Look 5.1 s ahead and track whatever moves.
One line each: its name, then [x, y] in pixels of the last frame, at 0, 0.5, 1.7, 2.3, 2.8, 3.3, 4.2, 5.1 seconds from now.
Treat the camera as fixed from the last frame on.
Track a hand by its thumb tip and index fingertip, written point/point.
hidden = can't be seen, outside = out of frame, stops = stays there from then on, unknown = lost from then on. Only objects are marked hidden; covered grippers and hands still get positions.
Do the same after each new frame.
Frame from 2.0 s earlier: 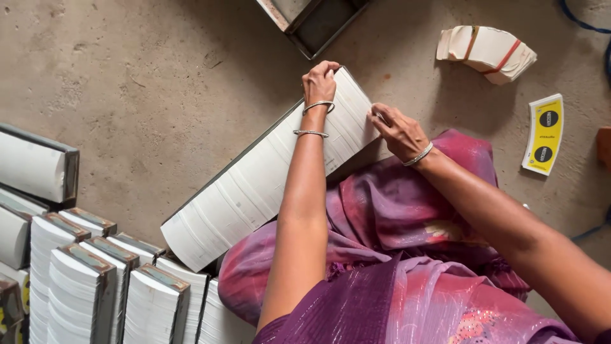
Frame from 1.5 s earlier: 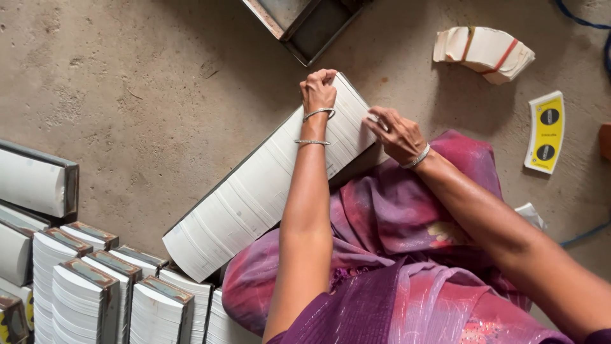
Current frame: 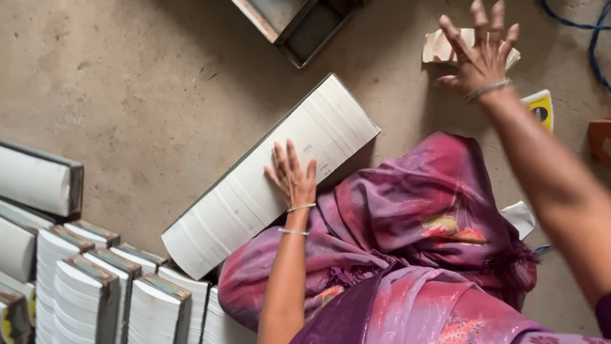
metal tray of white paper cup blanks: [270, 176] [270, 176] [272, 163] [279, 154] [283, 162] [323, 156] [273, 151] [165, 136]
rubber-banded bundle of cream paper: [468, 50] [298, 41] [310, 84] [403, 57] [444, 72] stops
left hand: [316, 158]/[287, 138] [309, 171]/[281, 155] [201, 229]/[185, 240] [196, 244]/[187, 261] [201, 248]/[190, 262] [201, 230]/[182, 239] [201, 212]/[198, 211] [217, 184]/[215, 189]
right hand: [437, 79]/[451, 14] [299, 40]/[292, 20] [321, 123]/[303, 97] [387, 80]/[390, 52] [353, 92]/[367, 85] [398, 108]/[412, 110] [357, 153]/[365, 142] [196, 145]/[204, 129]

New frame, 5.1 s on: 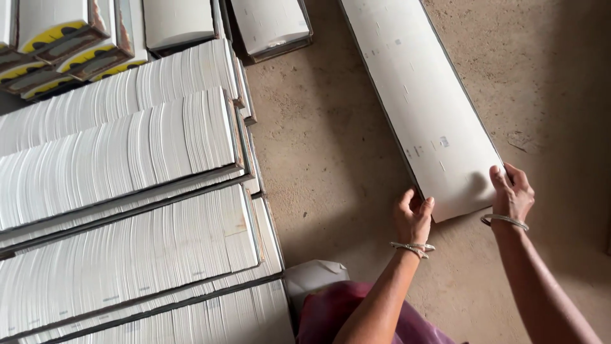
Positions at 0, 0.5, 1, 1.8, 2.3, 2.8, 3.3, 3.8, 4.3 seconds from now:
metal tray of white paper cup blanks: [420, 91] [385, 81] [378, 76] [355, 6] outside stops
left hand: [431, 198]/[411, 190] [378, 187]/[369, 186] [367, 179]/[353, 175] [361, 168]/[349, 163] [366, 171]/[361, 168] outside outside outside outside
right hand: [492, 169]/[506, 166] [448, 172]/[457, 161] [426, 192]/[429, 184] [357, 54]/[357, 37] [408, 208]/[414, 200] outside outside outside outside/[536, 309]

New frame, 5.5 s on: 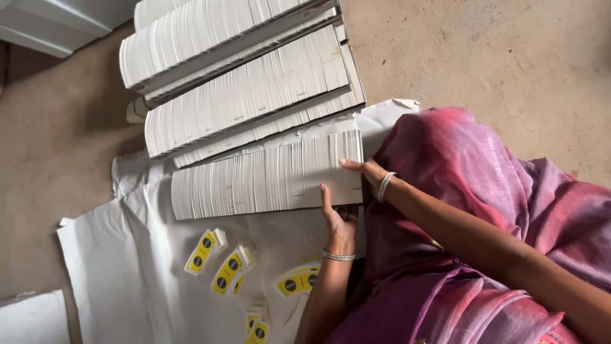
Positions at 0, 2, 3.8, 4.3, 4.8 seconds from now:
metal tray of white paper cup blanks: [267, 177] outside outside outside outside
left hand: [320, 185]/[333, 180] outside/[464, 13] outside outside/[417, 10] [607, 8]/outside
right hand: [341, 163]/[353, 156] outside unknown

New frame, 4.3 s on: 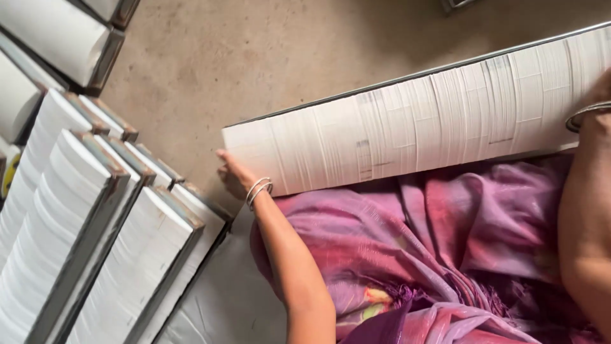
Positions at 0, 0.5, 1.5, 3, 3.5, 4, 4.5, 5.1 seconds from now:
metal tray of white paper cup blanks: [425, 119] [411, 102] [388, 113] [417, 109] [391, 111] stops
left hand: [218, 151]/[230, 167] [339, 101]/[310, 80] [507, 94]/[521, 64] [267, 115]/[259, 100] [272, 115]/[270, 105] [262, 114]/[263, 111] [270, 107]/[265, 107] [273, 110]/[273, 106]

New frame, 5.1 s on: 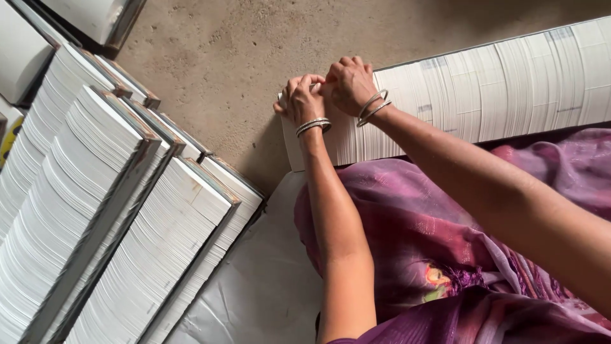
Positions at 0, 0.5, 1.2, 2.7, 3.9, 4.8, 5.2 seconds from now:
metal tray of white paper cup blanks: [468, 96] [468, 96] [468, 96] [468, 96] [468, 96] [502, 85] [470, 88]
stack of yellow printed cup blanks: hidden hidden hidden [336, 109] outside hidden hidden
left hand: [317, 86]/[319, 82] [319, 90]/[323, 80] [329, 90]/[322, 82] [327, 88]/[327, 87] [309, 90]/[312, 80] [342, 91]/[323, 65] [355, 89]/[340, 62]
right hand: [326, 87]/[331, 82] [326, 94]/[329, 79] [334, 99]/[335, 79] [335, 111]/[352, 103] outside outside [609, 59]/outside

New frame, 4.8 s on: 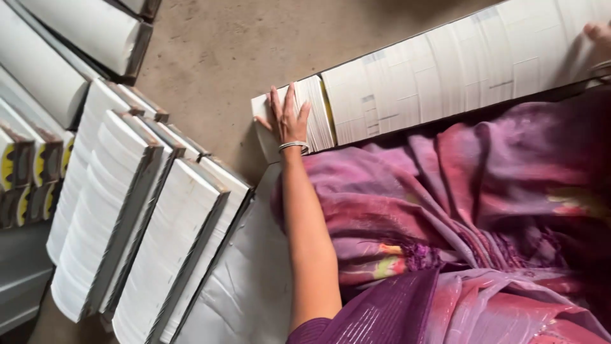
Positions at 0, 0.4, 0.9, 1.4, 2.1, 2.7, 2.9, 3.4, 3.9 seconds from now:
metal tray of white paper cup blanks: [434, 76] [403, 84] [404, 71] [417, 71] stops
thin stack of yellow printed cup blanks: hidden hidden hidden hidden hidden outside outside [557, 20] [557, 23]
left hand: [306, 104]/[286, 86] [315, 101]/[298, 81] [505, 69]/[520, 28] [537, 61]/[544, 37] [539, 56]/[548, 33] [541, 50]/[554, 32] [540, 50]/[554, 33] [536, 48]/[552, 25] [529, 24]/outside
right hand: [557, 30]/[583, 19] [545, 34]/[567, 24] [536, 51]/[560, 31] outside outside outside outside [565, 26]/[570, 27] [549, 56]/[570, 39]

